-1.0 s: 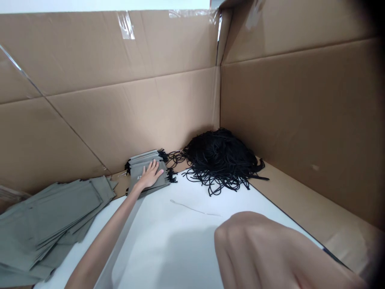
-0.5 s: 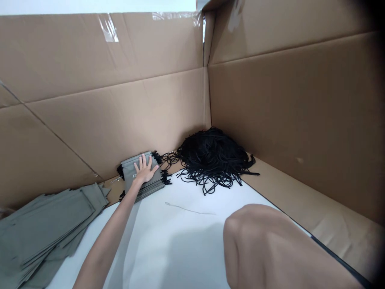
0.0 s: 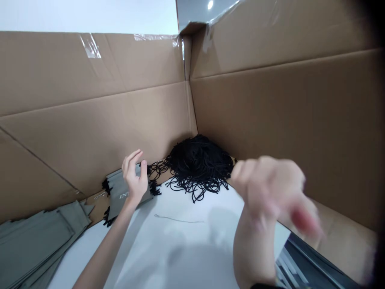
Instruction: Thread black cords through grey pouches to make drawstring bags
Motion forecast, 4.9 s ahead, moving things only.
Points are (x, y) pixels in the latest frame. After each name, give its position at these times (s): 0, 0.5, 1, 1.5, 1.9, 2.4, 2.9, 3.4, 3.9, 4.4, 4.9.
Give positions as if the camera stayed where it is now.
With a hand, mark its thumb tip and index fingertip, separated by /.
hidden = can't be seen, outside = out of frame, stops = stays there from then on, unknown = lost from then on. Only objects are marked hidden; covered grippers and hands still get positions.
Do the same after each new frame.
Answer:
grey INTEX drawstring pouch: (128, 195) (130, 194) (131, 188) (126, 198) stops
black cord: hidden hidden (251, 135) (187, 188) (127, 230) outside outside stops
black cord: hidden hidden hidden hidden hidden hidden hidden hidden hidden (231, 135) (209, 80)
left hand: (143, 163)/(143, 155) (146, 203)/(137, 193) (147, 195)/(136, 185) (149, 177)/(155, 168) (130, 218)/(141, 228) (94, 278)/(94, 277) (171, 281)/(163, 245) (169, 276)/(163, 244) (170, 275)/(164, 243) (168, 282)/(163, 248) (167, 273)/(163, 242)

